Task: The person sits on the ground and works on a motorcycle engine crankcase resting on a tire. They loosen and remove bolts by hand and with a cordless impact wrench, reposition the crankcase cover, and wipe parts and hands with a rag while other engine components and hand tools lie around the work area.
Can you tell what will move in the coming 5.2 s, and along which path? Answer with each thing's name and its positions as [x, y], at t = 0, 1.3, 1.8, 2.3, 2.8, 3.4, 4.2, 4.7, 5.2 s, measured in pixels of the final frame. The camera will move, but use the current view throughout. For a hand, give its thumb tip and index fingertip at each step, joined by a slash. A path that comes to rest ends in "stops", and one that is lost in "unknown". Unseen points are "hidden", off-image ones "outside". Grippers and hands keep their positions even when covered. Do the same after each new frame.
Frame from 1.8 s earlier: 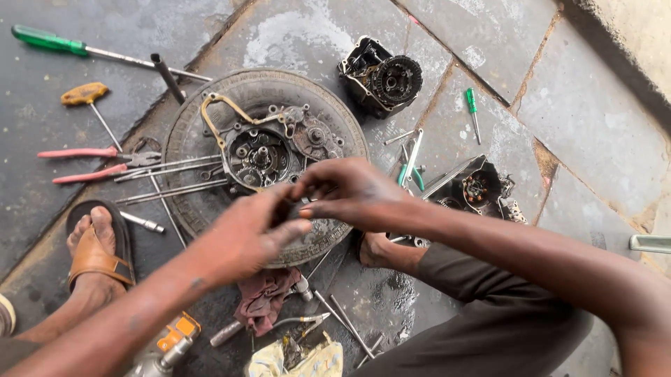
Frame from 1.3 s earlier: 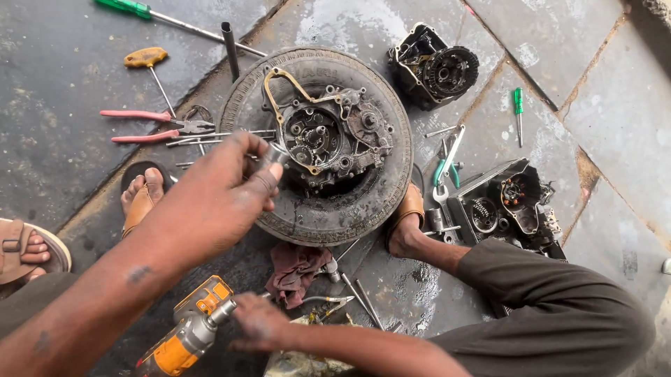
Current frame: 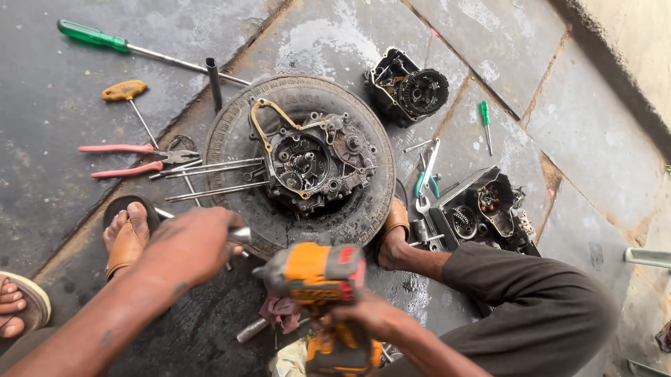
orange cordless impact wrench: [323, 293] [400, 269] [401, 264] [410, 254] [422, 237] [398, 252] [378, 235] [372, 236] [373, 227]
steel socket: [239, 235] [329, 247] [335, 246] [339, 223] [342, 203] [333, 215] [325, 216] [331, 214] [322, 213]
left hand: [240, 250]/[240, 231] [328, 256]/[335, 240] [323, 263]/[326, 238] [336, 216]/[351, 203] [356, 209]/[363, 194] [334, 212]/[345, 207] [328, 217]/[341, 205] [322, 212]/[335, 209] [322, 230]/[326, 226]
right hand: [328, 319]/[307, 304] [400, 308]/[362, 299] [396, 299]/[363, 294] [402, 274]/[374, 253] [410, 255]/[393, 249] [390, 264]/[382, 261] [385, 249]/[376, 244] [381, 251]/[379, 241] [384, 244]/[380, 231]

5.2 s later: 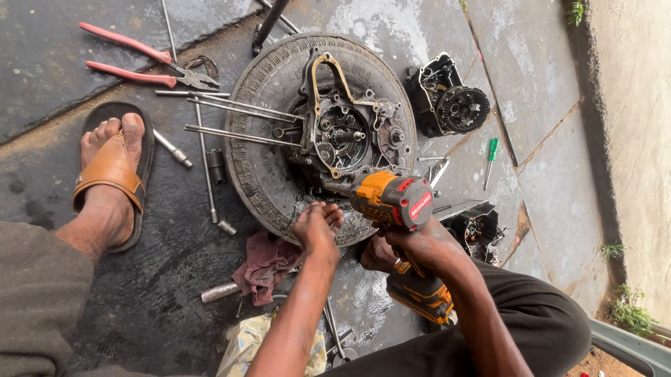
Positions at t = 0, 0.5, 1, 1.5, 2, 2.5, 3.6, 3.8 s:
orange cordless impact wrench: [396, 215] [387, 216] [389, 218] [390, 217] [390, 223] [386, 225] [387, 229] [393, 228]
left hand: [319, 205]/[324, 203] [295, 187]/[289, 178] [284, 146]/[275, 145] [282, 147]/[283, 142] [284, 142]/[283, 146] [283, 141]/[279, 145] [280, 136]/[287, 145] [280, 135]/[286, 141]
right hand: [388, 237]/[385, 223] [380, 235]/[386, 218] [373, 236]/[378, 214] [375, 237]/[380, 219] [374, 244]/[380, 228] [368, 248]/[359, 239] [372, 249]/[369, 242] [377, 249]/[374, 240]

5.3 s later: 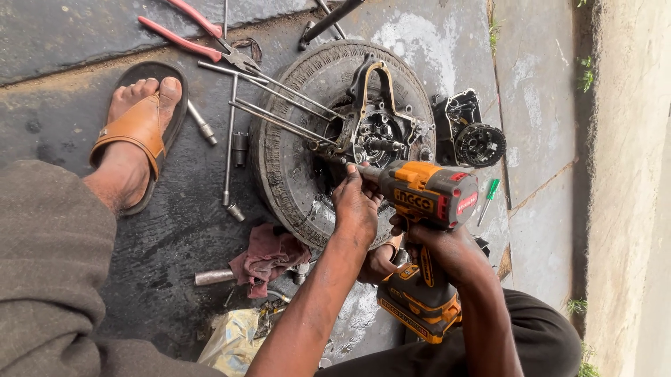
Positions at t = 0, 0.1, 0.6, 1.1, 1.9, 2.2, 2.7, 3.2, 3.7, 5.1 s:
orange cordless impact wrench: [428, 215] [426, 214] [421, 199] [413, 199] [419, 197] [426, 195] [420, 194] [419, 197] [426, 196] [464, 232]
steel socket: [364, 172] [363, 170] [354, 164] [350, 164] [351, 161] [353, 160] [362, 160] [363, 158] [369, 158] [410, 190]
left hand: [349, 167]/[367, 164] [349, 166]/[366, 163] [304, 148]/[308, 154] [281, 69]/[248, 92] [277, 63]/[246, 93] [278, 64]/[248, 91] [354, 164]/[347, 144] [353, 157]/[353, 146] [353, 157]/[357, 146] [394, 188]/[387, 189]
right hand: [412, 235]/[399, 217] [411, 232]/[400, 211] [407, 221]/[398, 206] [390, 219]/[390, 213] [398, 216]/[396, 209] [406, 217]/[400, 210] [405, 217]/[390, 204] [403, 218]/[392, 205] [408, 215]/[401, 206] [447, 246]/[439, 237]

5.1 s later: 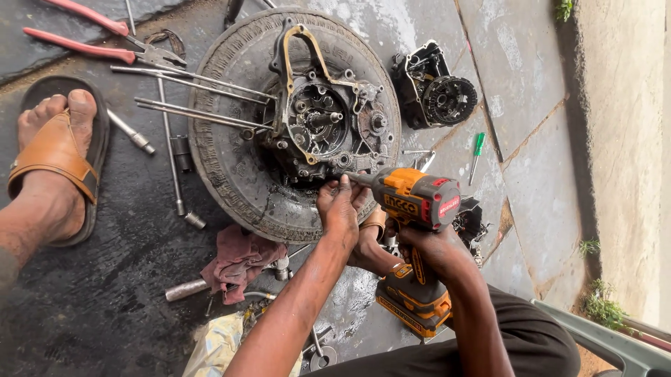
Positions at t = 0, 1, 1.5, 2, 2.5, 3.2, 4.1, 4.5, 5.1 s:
orange cordless impact wrench: [417, 215] [412, 209] [408, 205] [404, 205] [401, 210] [416, 197] [396, 212] [405, 211] [405, 210]
steel socket: [358, 178] [351, 170] [347, 169] [342, 172] [340, 176] [343, 170] [340, 175] [345, 173] [358, 172]
left hand: [344, 177]/[339, 180] [227, 69]/[225, 65] [204, 68]/[228, 83] [200, 69]/[226, 85] [200, 74]/[228, 88] [202, 73]/[230, 86] [202, 72]/[230, 86] [207, 72]/[231, 82] [348, 173]/[350, 156]
right hand: [401, 234]/[393, 224] [388, 225]/[382, 218] [388, 222]/[380, 212] [386, 220]/[378, 209] [379, 221]/[373, 214] [403, 219]/[390, 206] [380, 230]/[387, 209] [382, 227]/[376, 219] [384, 226]/[378, 216]

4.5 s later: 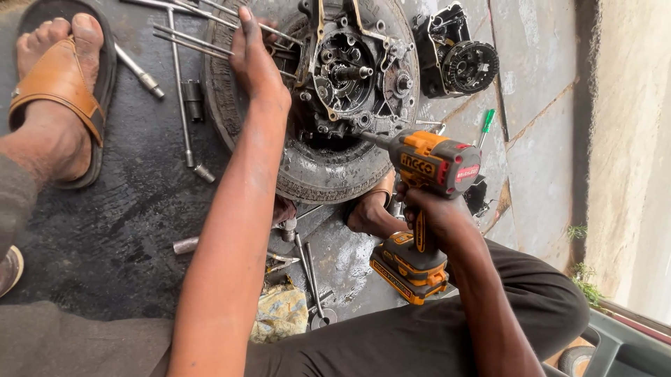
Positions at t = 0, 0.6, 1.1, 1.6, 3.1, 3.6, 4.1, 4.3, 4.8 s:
orange cordless impact wrench: [432, 180] [431, 180] [442, 180] [481, 190] [475, 197] [481, 186] [476, 177] [473, 174] [473, 168]
steel socket: [373, 138] [385, 139] [392, 136] [417, 135] [412, 146] [426, 139] [417, 137] [412, 137] [411, 131]
left hand: [241, 15]/[263, 30] [371, 141]/[377, 123] [375, 136]/[385, 124] [402, 126]/[405, 120] [412, 145]/[420, 150] [420, 139]/[431, 145] [415, 140]/[425, 144] [411, 142]/[421, 144] [407, 131]/[418, 129]
right hand: [407, 195]/[401, 187] [409, 195]/[403, 185] [423, 196]/[412, 183] [463, 208]/[444, 192] [459, 213]/[447, 196] [458, 194]/[450, 184] [460, 187]/[447, 179] [460, 187]/[448, 176] [457, 186]/[444, 173]

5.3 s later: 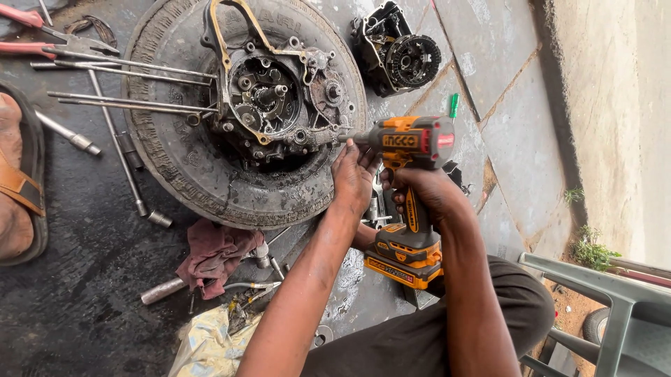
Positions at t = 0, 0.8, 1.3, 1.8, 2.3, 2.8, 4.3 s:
orange cordless impact wrench: [411, 160] [409, 162] [408, 171] [412, 180] [448, 121] [433, 93] [410, 93]
steel socket: [350, 138] [356, 141] [357, 135] [365, 152] [388, 100] [379, 85] hidden
left hand: [351, 142]/[363, 139] [273, 114]/[230, 122] [268, 114]/[222, 125] [358, 165]/[354, 141] [388, 98]/[383, 105] [365, 93]/[374, 97] [364, 86]/[367, 87]
right hand: [396, 177]/[388, 173] [397, 186]/[400, 171] [384, 185]/[379, 181] [402, 202]/[397, 189] [435, 148]/[426, 142] [416, 120]/[411, 119] [396, 116]/[395, 111]

